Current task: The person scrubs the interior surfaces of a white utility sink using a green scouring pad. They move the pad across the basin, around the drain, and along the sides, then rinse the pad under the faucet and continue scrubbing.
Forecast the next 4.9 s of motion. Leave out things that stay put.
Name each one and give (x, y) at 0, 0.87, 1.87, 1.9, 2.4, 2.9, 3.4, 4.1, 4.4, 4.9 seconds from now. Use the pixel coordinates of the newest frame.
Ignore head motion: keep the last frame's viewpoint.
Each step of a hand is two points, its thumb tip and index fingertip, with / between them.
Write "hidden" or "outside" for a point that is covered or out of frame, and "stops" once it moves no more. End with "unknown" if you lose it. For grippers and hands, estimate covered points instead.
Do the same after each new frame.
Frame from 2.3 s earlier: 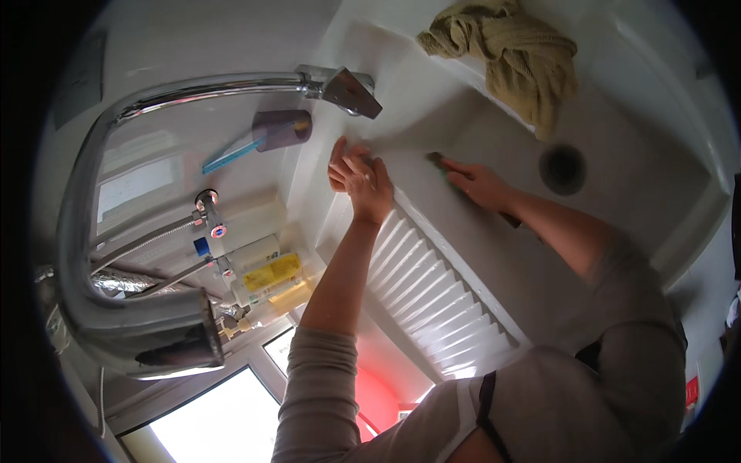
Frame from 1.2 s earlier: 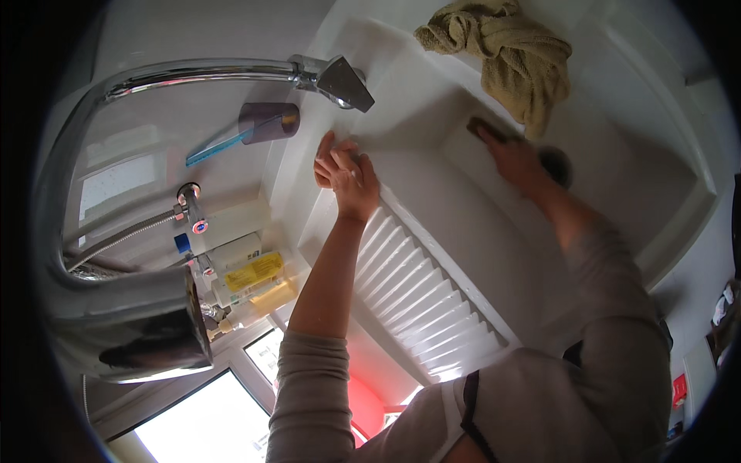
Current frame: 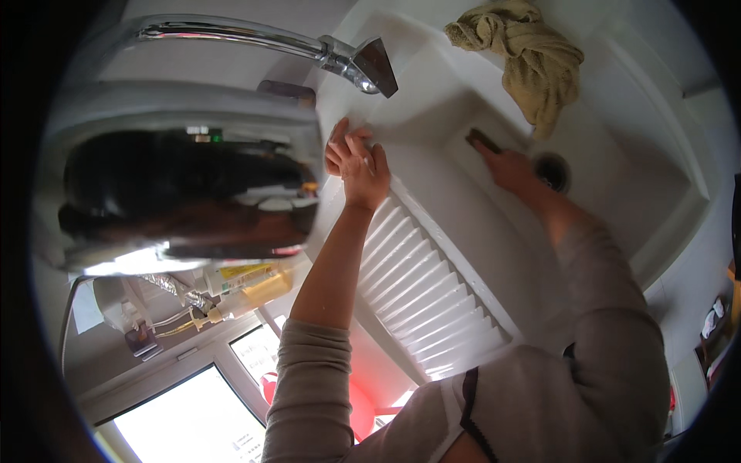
wooden scrub brush with green bristles: (504, 163) (499, 183) (495, 174) (494, 184) (515, 194) (527, 182) (512, 182) (534, 205) (535, 204) (556, 215)
right hand: (492, 168)/(477, 148) (495, 182)/(481, 161) (492, 172)/(482, 152) (490, 180)/(477, 161) (498, 191)/(481, 177) (511, 184)/(498, 169) (504, 185)/(487, 168) (524, 204)/(506, 188) (532, 201)/(512, 187) (537, 220)/(518, 215)

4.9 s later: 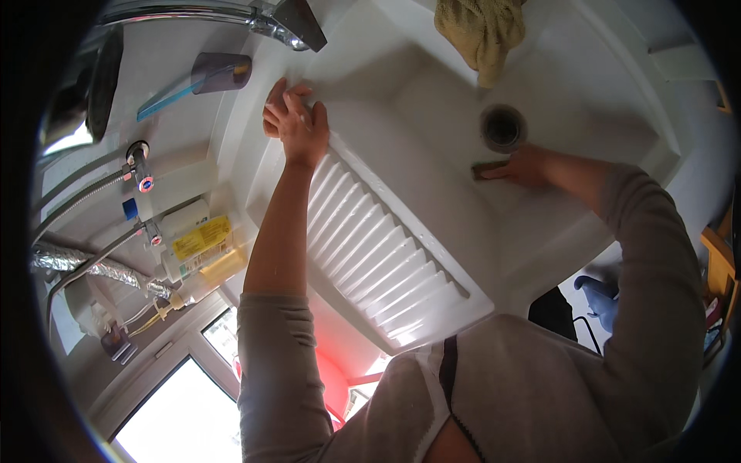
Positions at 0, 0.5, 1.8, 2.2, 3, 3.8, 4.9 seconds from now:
wooden scrub brush with green bristles: (515, 169) (508, 168) (467, 174) (481, 186) (436, 144) (469, 171) (494, 158)
left hand: (317, 107)/(307, 91) (318, 107)/(308, 91) (316, 109)/(306, 93) (320, 109)/(310, 91) (335, 107)/(316, 87) (341, 102)/(322, 84) (338, 94)/(323, 82)
right hand: (496, 174)/(475, 169) (492, 173)/(468, 166) (447, 154)/(435, 142) (465, 174)/(454, 159) (415, 128)/(408, 121) (444, 155)/(436, 145) (470, 136)/(474, 103)

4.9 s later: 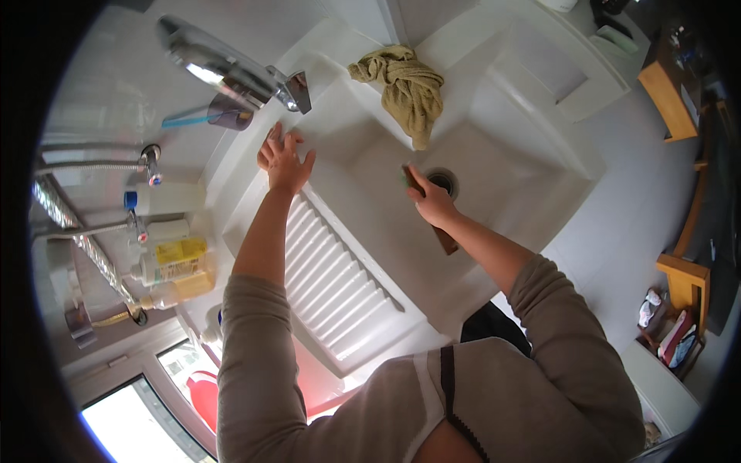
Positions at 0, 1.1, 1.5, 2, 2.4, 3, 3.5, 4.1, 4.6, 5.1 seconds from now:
wooden scrub brush with green bristles: (430, 210) (451, 239) (495, 200) (496, 201) (498, 202) (522, 204) (530, 202) (516, 190) (511, 169) (486, 160)
left hand: (310, 152)/(300, 141) (473, 221)/(468, 218) (511, 193)/(508, 190) (511, 193)/(511, 190) (517, 184)/(517, 185) (541, 182)/(540, 183) (543, 181)/(543, 181) (541, 188)/(530, 181) (534, 164)/(527, 160) (500, 157)/(479, 156)
right hand: (409, 192)/(414, 166) (566, 163)/(555, 144) (571, 166)/(557, 148) (570, 166)/(557, 149) (570, 166)/(557, 149) (571, 167)/(559, 148) (570, 167)/(558, 149) (571, 165)/(559, 150) stops

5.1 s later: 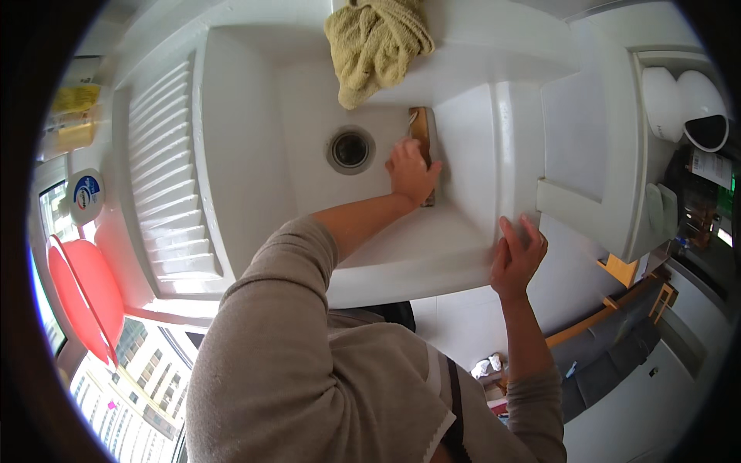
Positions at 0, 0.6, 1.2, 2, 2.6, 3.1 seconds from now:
wooden scrub brush with green bristles: (423, 156) (440, 154) (466, 166) (466, 168) (442, 159) (468, 157)
left hand: (439, 166)/(420, 148) (442, 134)/(437, 144) (476, 144)/(467, 158) (466, 144)/(458, 158) (433, 131)/(436, 148) (450, 128)/(453, 147)

